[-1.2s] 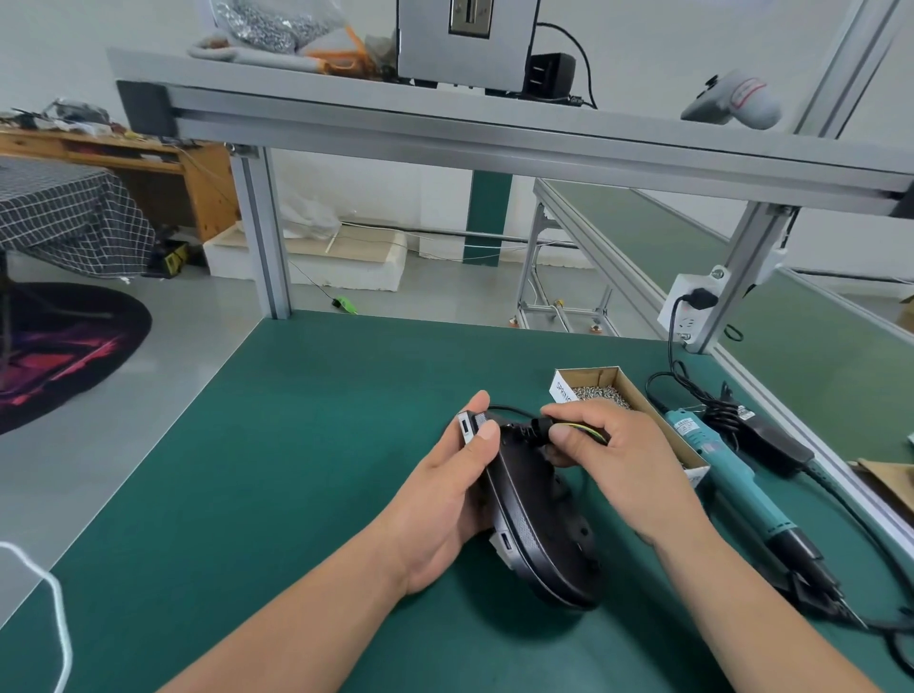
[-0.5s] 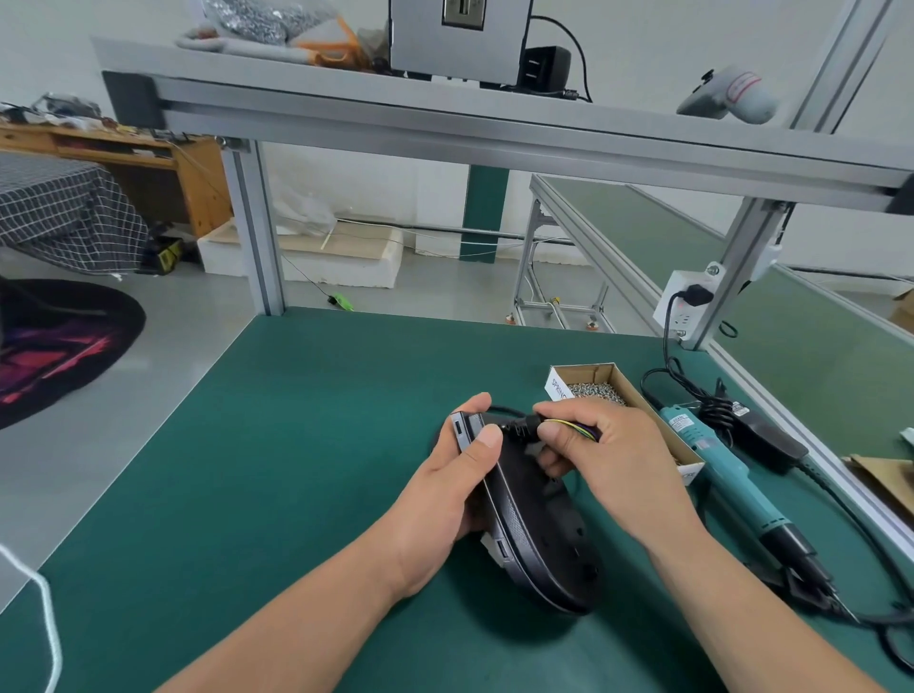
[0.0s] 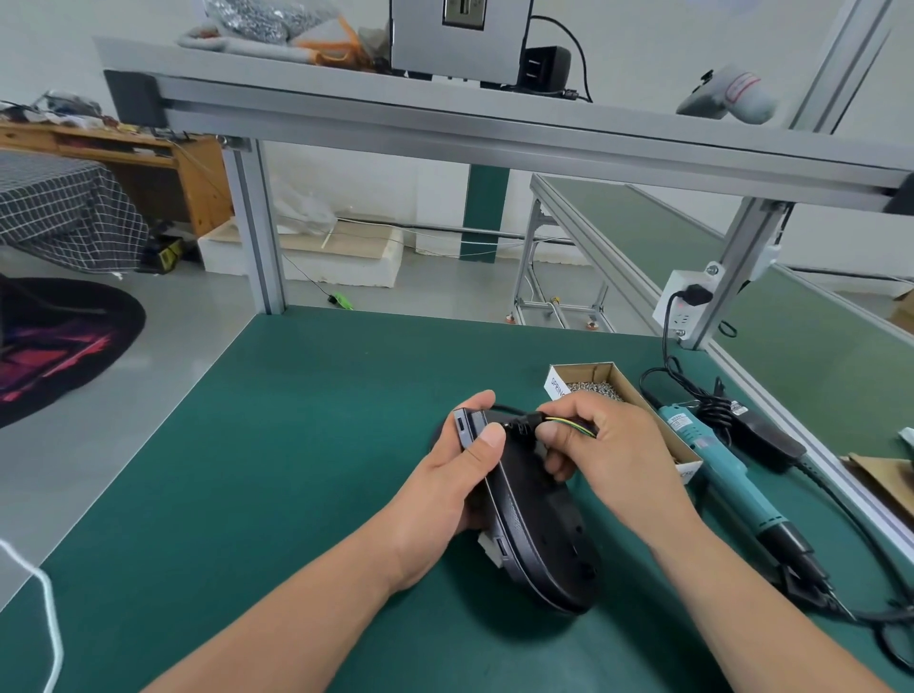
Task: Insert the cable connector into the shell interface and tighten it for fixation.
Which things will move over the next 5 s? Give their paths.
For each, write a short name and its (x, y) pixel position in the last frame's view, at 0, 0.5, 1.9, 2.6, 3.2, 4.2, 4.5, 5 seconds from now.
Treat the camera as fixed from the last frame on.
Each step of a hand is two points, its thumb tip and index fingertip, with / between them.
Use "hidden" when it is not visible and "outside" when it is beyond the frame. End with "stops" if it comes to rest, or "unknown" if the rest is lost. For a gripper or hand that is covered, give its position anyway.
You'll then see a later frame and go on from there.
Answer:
black lamp shell with white LED board and attached cable: (527, 512) (529, 512) (505, 475) (552, 406) (519, 406) (484, 445) (501, 436) (519, 437)
left hand: (501, 429)/(497, 396) (499, 433)/(499, 393) (472, 415)/(467, 407) (431, 456)/(430, 403) (472, 471)/(500, 446) (452, 463)/(478, 455) (458, 454)/(491, 454) (466, 425)/(479, 447)
right hand: (543, 428)/(536, 422) (536, 429)/(530, 402) (533, 502)/(533, 408) (607, 396)/(584, 383) (582, 407)/(547, 395) (474, 535)/(512, 384) (495, 466)/(529, 398) (522, 456)/(521, 409)

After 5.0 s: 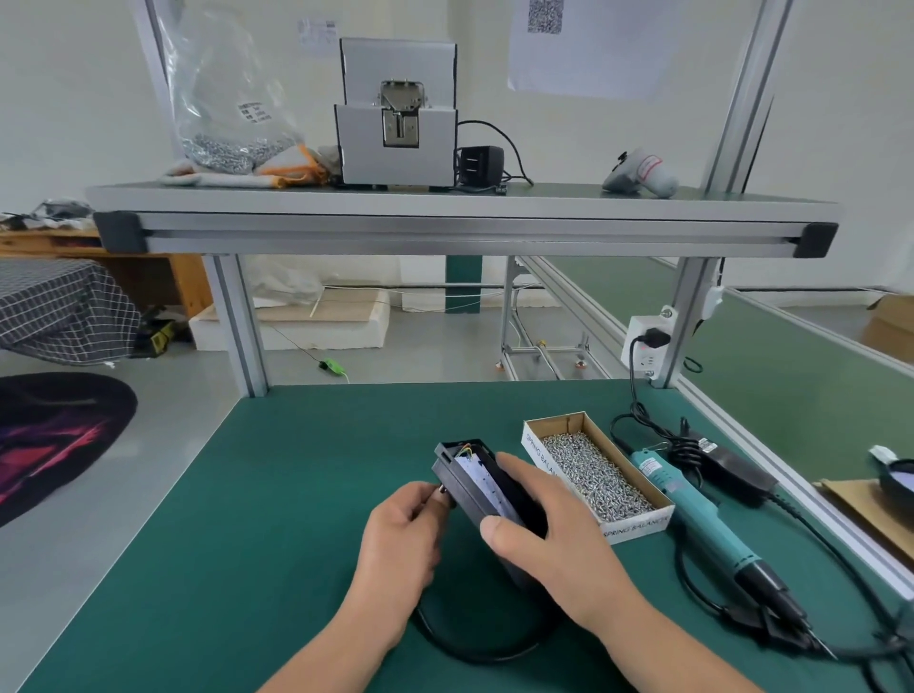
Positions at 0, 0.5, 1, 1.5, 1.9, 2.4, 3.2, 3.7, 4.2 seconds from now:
black lamp shell with white LED board and attached cable: (488, 503) (494, 497) (480, 489) (480, 561) (478, 580) (526, 575) outside outside outside
left hand: (440, 495)/(453, 516) (453, 488)/(424, 525) (418, 467)/(457, 488) (445, 506)/(461, 499) (445, 510)/(470, 502) (433, 474)/(485, 484) (428, 484)/(470, 500) (427, 484)/(470, 508) (425, 480)/(474, 507)
right hand: (489, 524)/(485, 476) (495, 519)/(491, 463) (470, 527)/(483, 469) (506, 492)/(535, 420) (506, 520)/(499, 501) (558, 499)/(544, 483) outside outside outside

